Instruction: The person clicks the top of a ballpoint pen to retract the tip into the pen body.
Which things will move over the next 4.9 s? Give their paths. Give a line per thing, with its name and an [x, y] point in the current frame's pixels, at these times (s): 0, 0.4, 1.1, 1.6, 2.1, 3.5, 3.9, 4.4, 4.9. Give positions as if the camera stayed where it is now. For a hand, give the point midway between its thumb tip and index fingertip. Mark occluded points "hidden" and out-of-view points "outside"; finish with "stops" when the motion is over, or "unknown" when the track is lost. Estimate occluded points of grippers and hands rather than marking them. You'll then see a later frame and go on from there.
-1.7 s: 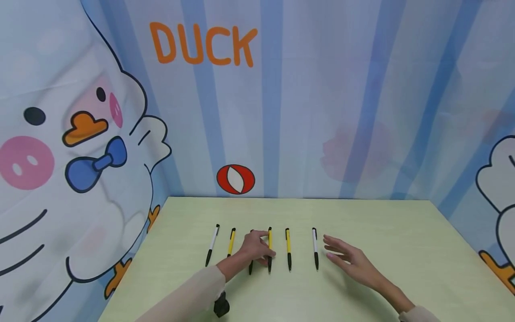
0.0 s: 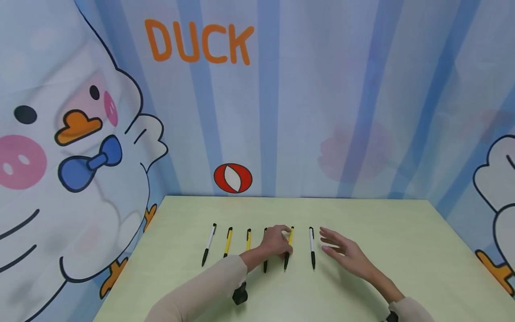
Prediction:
yellow ballpoint pen with black grip: [289, 248] [287, 245] [276, 246] [275, 245] [282, 248] [290, 251] [290, 249] [283, 249] [280, 242]
left hand: [288, 235] [287, 231] [277, 231] [276, 229] [282, 232] [289, 234] [288, 233] [282, 234] [280, 229]
right hand: [315, 231] [316, 231] [317, 231] [309, 230] [298, 230] [287, 236] [293, 233] [304, 230] [313, 230]

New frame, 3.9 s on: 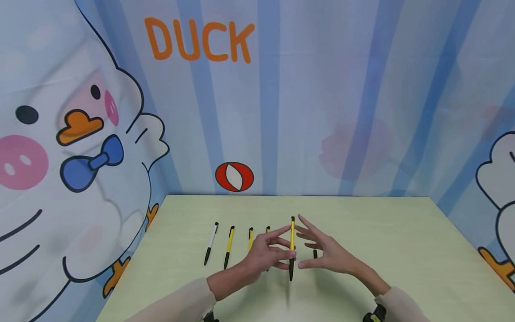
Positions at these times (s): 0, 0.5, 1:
yellow ballpoint pen with black grip: [292, 248] [285, 248] [282, 241]
right hand: [295, 232] [306, 228] [315, 229]

